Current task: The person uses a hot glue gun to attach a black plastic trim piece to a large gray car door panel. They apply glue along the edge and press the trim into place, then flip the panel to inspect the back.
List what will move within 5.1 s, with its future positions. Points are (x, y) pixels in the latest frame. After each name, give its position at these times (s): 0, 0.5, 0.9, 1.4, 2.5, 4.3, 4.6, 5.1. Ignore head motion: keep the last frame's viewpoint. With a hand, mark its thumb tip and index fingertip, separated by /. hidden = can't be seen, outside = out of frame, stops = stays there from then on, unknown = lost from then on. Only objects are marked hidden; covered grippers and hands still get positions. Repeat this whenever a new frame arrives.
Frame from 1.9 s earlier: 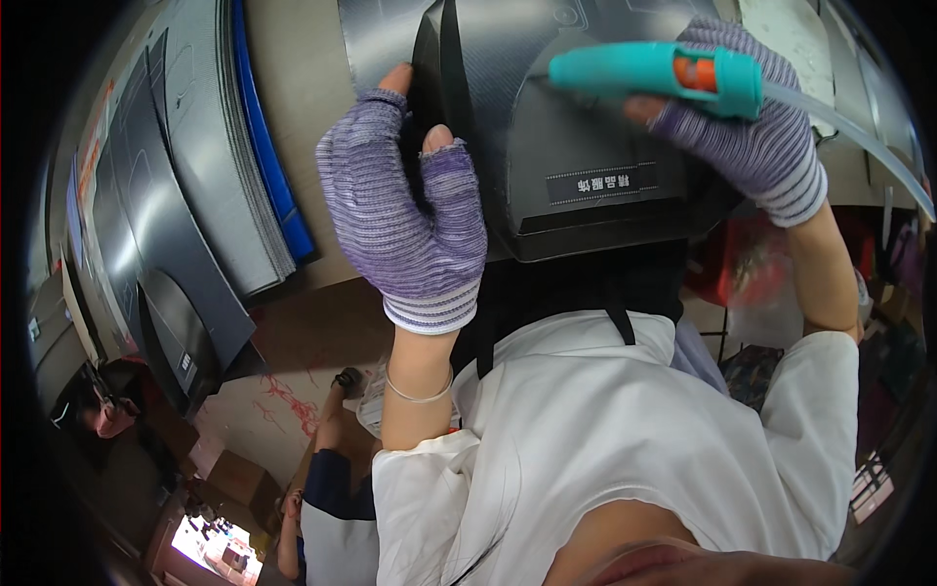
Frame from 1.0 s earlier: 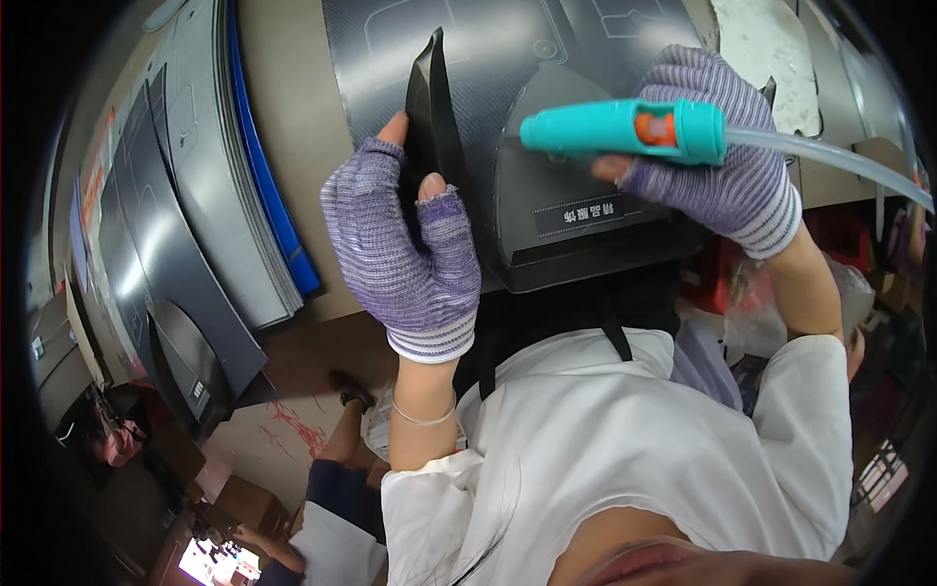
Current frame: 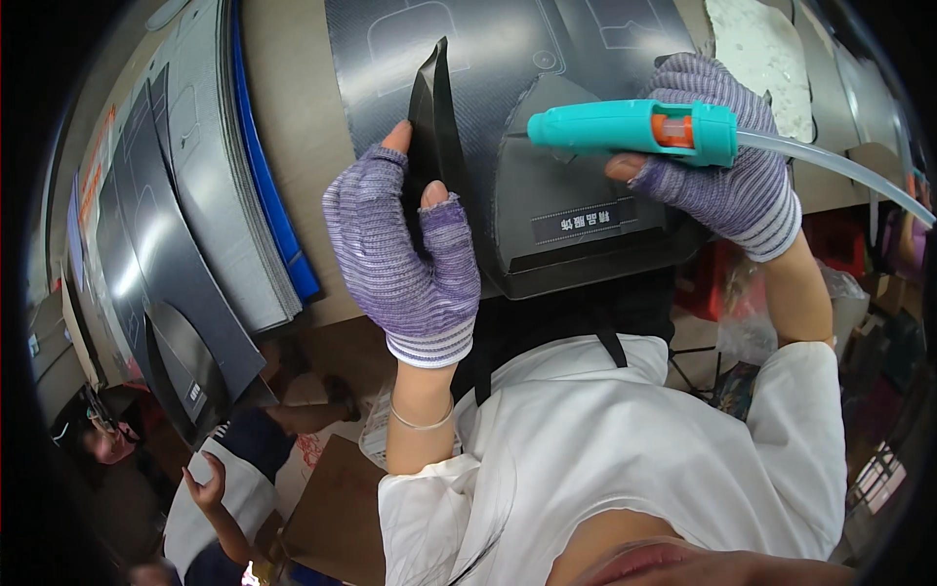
teal hot glue gun: (638, 130) (662, 101) (670, 68) (662, 60) (670, 62) (648, 66) (673, 88) (683, 97)
black collar-shaped trim strip: (586, 274) (588, 273) (585, 271) (579, 270) (570, 249) stops
right hand: (605, 177)/(641, 125) (637, 142)/(661, 93) (648, 113)/(664, 72) (648, 96)/(658, 67) (626, 86)/(679, 85) (626, 110)/(663, 79) (660, 114)/(687, 81) (666, 133)/(700, 106)

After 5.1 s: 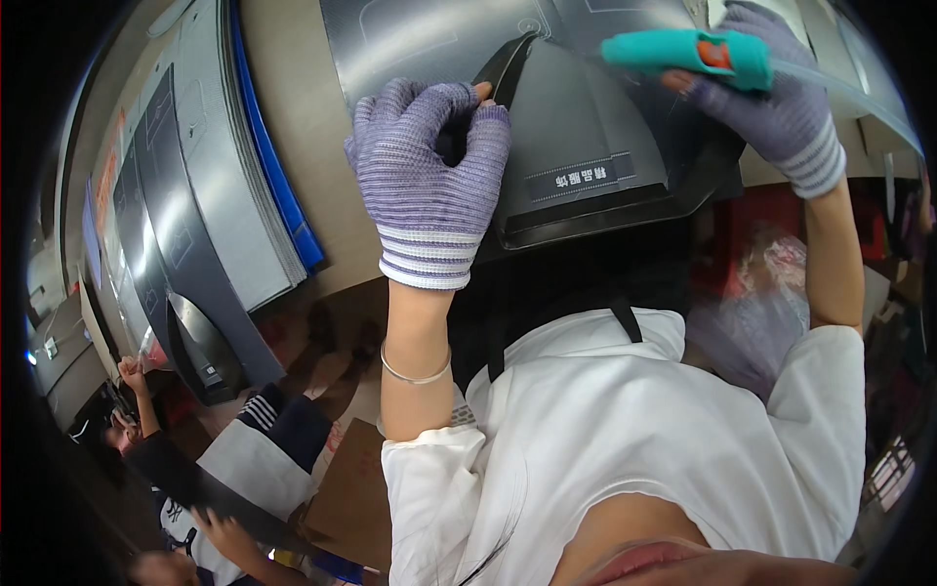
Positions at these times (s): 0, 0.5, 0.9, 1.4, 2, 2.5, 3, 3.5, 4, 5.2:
teal hot glue gun: (691, 56) (705, 64) (731, 91) (732, 93) (744, 106) hidden hidden hidden hidden hidden
right hand: (678, 93)/(709, 64) (686, 105)/(731, 87) (707, 129)/(745, 100) (723, 135)/(737, 93) (743, 154)/(742, 105) unknown

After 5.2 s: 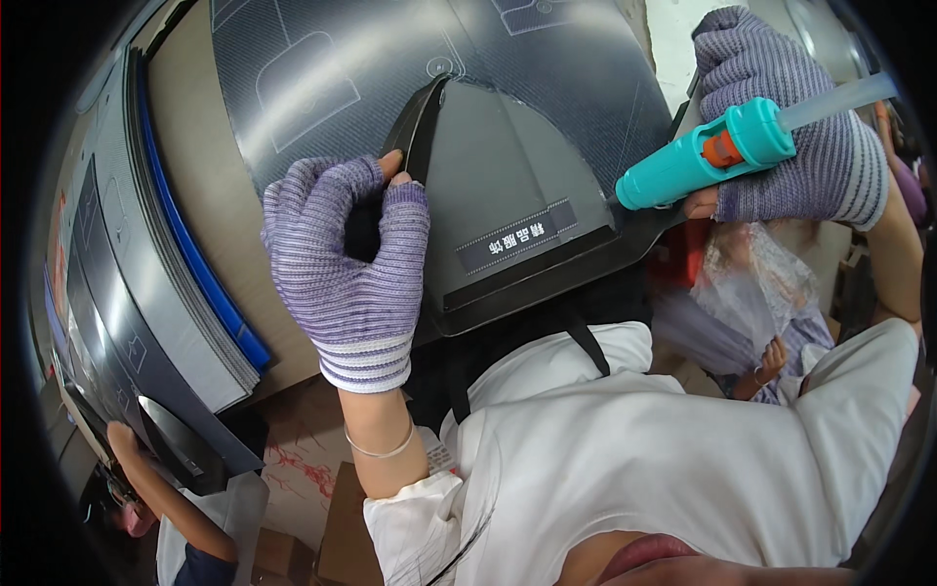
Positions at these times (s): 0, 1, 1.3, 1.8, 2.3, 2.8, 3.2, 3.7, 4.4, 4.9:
teal hot glue gun: hidden (600, 29) (710, 16) outside (753, 31) stops
dark gray shirt-print panel: (444, 66) (444, 66) (444, 66) (444, 66) (444, 66) (444, 66) (444, 66) (444, 66) (453, 112) (448, 105)
black collar-shaped trim strip: (531, 287) (531, 288) (535, 285) (528, 275) (543, 284) (537, 282) (533, 285) (539, 286) (548, 330) (553, 314)
left hand: (405, 188)/(386, 167) (415, 190)/(400, 171) (413, 188)/(398, 174) (393, 182)/(378, 172) (398, 180)/(380, 171) (407, 183)/(390, 170) (408, 186)/(389, 173) (409, 183)/(394, 173) (425, 224)/(415, 188) (441, 217)/(441, 167)

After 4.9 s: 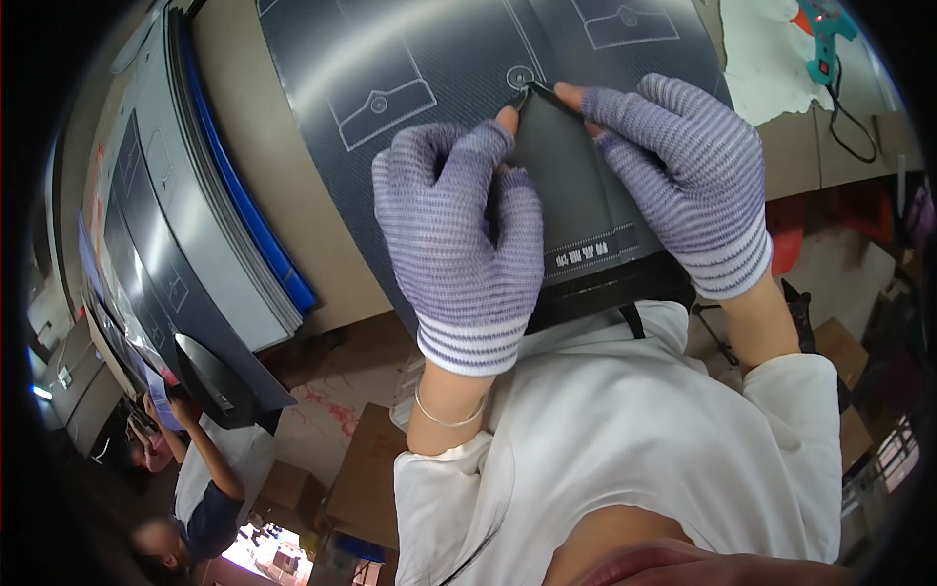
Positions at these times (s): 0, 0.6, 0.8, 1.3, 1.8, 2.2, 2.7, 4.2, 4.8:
dark gray shirt-print panel: (515, 70) (516, 72) (521, 75) (525, 76) (512, 53) (506, 78) (192, 181) (129, 356) (112, 330)
black collar-shaped trim strip: (600, 293) (601, 286) (608, 288) (609, 286) (597, 301) (585, 296) (347, 378) (188, 415) (170, 410)
dark gray shirt-print panel: (164, 293) (164, 293) (164, 293) (164, 293) (164, 293) (164, 293) (164, 293) (164, 293) (132, 304)
stack of light gray panels: (198, 220) (198, 220) (198, 220) (198, 220) (198, 220) (198, 220) (198, 220) (198, 220) (199, 166)
left hand: (500, 181)/(504, 132) (492, 211)/(501, 150) (496, 222)/(506, 154) (498, 222)/(512, 154) (468, 200)/(450, 150) (417, 293)/(382, 274) (220, 433)/(206, 433) (171, 433)/(162, 407) (156, 423)/(152, 391)
right hand: (611, 134)/(568, 84) (607, 169)/(550, 107) (613, 173)/(550, 114) (602, 173)/(553, 109) (698, 131)/(680, 73) (703, 167)/(723, 110) (728, 183)/(735, 144) (344, 175)/(315, 166) (161, 299)/(162, 278)

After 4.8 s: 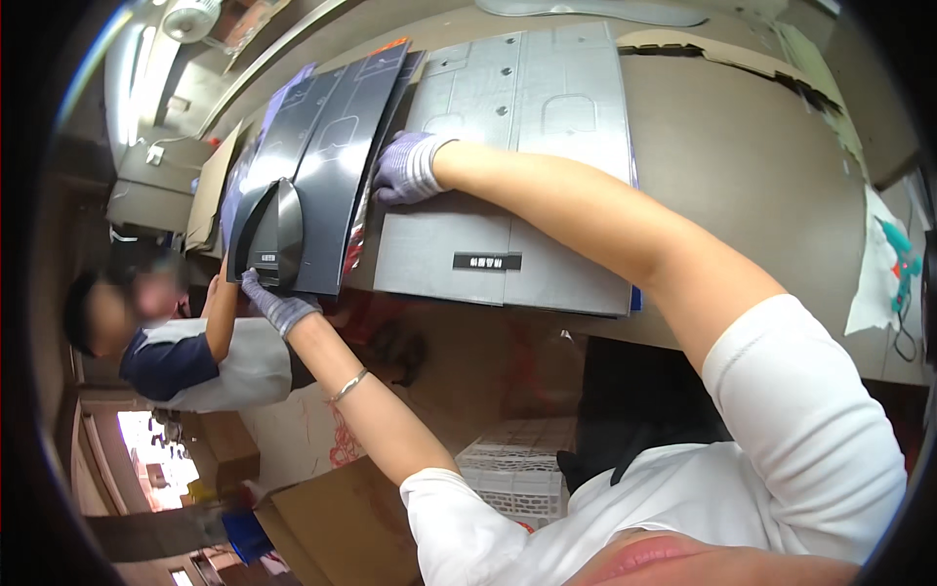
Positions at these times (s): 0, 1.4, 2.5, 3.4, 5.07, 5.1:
teal hot glue gun: (902, 256) (902, 256) (902, 256) (902, 256) (908, 287) (909, 288)
dark gray shirt-print panel: (310, 161) (245, 204) hidden hidden hidden hidden
dark gray shirt-print panel: (369, 168) (471, 231) stops
stack of light gray panels: (509, 154) (651, 326) (857, 111) (798, 356) (675, 300) (684, 301)
left hand: (244, 268)/(263, 247) (560, 417)/(530, 380) (679, 165)/(631, 94) (709, 415)/(700, 401) (555, 376)/(554, 358) (565, 371)/(563, 356)
right hand: (382, 198)/(389, 189) (759, 378)/(784, 331) unknown

